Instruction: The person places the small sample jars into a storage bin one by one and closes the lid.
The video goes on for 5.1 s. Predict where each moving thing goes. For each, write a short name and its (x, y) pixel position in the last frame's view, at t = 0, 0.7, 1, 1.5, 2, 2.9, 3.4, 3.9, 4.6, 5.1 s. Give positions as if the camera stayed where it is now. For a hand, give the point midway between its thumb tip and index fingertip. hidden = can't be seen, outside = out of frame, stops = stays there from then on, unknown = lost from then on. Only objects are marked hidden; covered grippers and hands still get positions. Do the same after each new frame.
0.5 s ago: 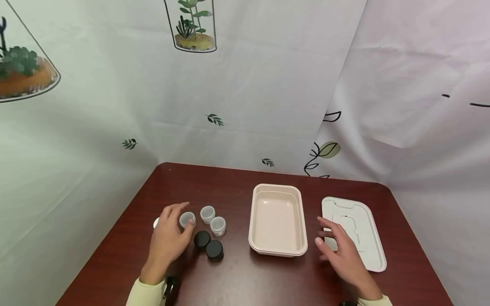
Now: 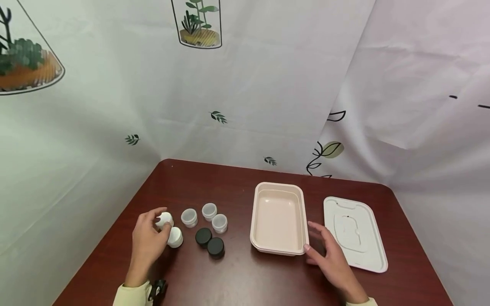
small white jar: (165, 221) (164, 221) (165, 222) (166, 222) (170, 210) (256, 199) (280, 198) (286, 203) stops
left hand: (160, 219) (154, 221) (156, 221) (156, 222) (158, 210) (249, 198) (275, 198) (283, 205) (281, 201) (275, 191)

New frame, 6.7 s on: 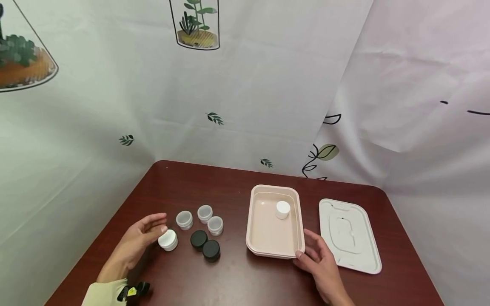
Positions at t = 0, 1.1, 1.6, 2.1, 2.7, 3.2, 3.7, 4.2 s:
small white jar: (168, 241) (168, 232) (196, 213) (235, 204) (275, 211) (284, 221) stops
left hand: (160, 224) (161, 232) (189, 213) (229, 205) (272, 213) (281, 223) (280, 223) (280, 216)

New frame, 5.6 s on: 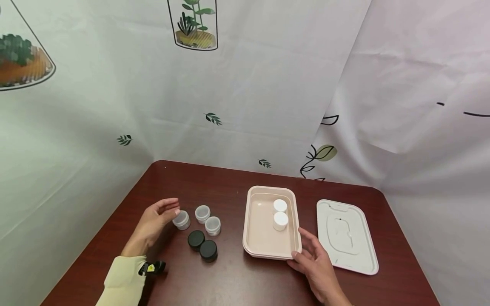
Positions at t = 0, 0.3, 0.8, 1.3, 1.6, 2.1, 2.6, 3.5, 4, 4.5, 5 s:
small translucent jar: (181, 220) (181, 220) (182, 220) (180, 219) (181, 212) (202, 202) (245, 207) (282, 234) stops
left hand: (173, 207) (169, 209) (175, 220) (174, 217) (174, 210) (197, 201) (243, 207) (280, 238) (279, 236) (279, 227) (254, 200)

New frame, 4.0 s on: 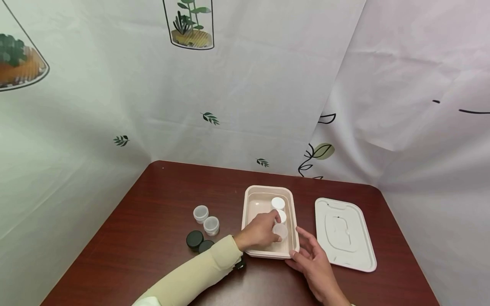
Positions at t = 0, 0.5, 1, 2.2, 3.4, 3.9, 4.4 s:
small translucent jar: (201, 214) (201, 214) (201, 214) (201, 214) (201, 214) (204, 204) (238, 207)
left hand: (278, 235) (278, 227) (252, 199) (199, 205) (200, 214) (203, 204) (235, 209)

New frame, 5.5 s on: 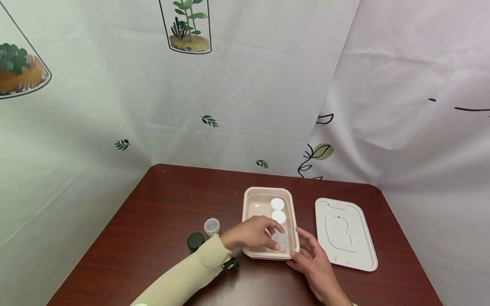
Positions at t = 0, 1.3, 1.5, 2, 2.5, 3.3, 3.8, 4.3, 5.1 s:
small translucent jar: (212, 227) (212, 227) (212, 227) (212, 227) (212, 227) (212, 228) (214, 224) (214, 222) (226, 200)
left hand: (280, 245) (279, 245) (274, 237) (234, 214) (209, 215) (210, 226) (212, 224) (211, 224) (225, 201)

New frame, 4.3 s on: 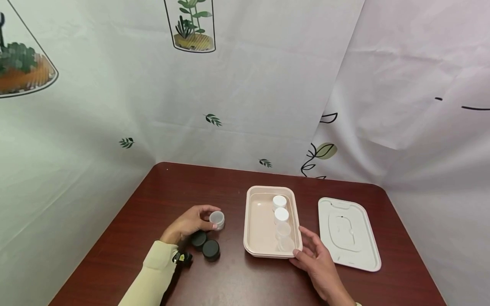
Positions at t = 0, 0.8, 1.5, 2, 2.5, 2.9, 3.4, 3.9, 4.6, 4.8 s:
small translucent jar: (217, 220) (229, 198) (260, 195) (266, 198) (268, 204) (269, 205) (265, 205) stops
left hand: (214, 222) (227, 200) (259, 197) (265, 201) (261, 209) (262, 210) (264, 201) (240, 190) (200, 221) (201, 231)

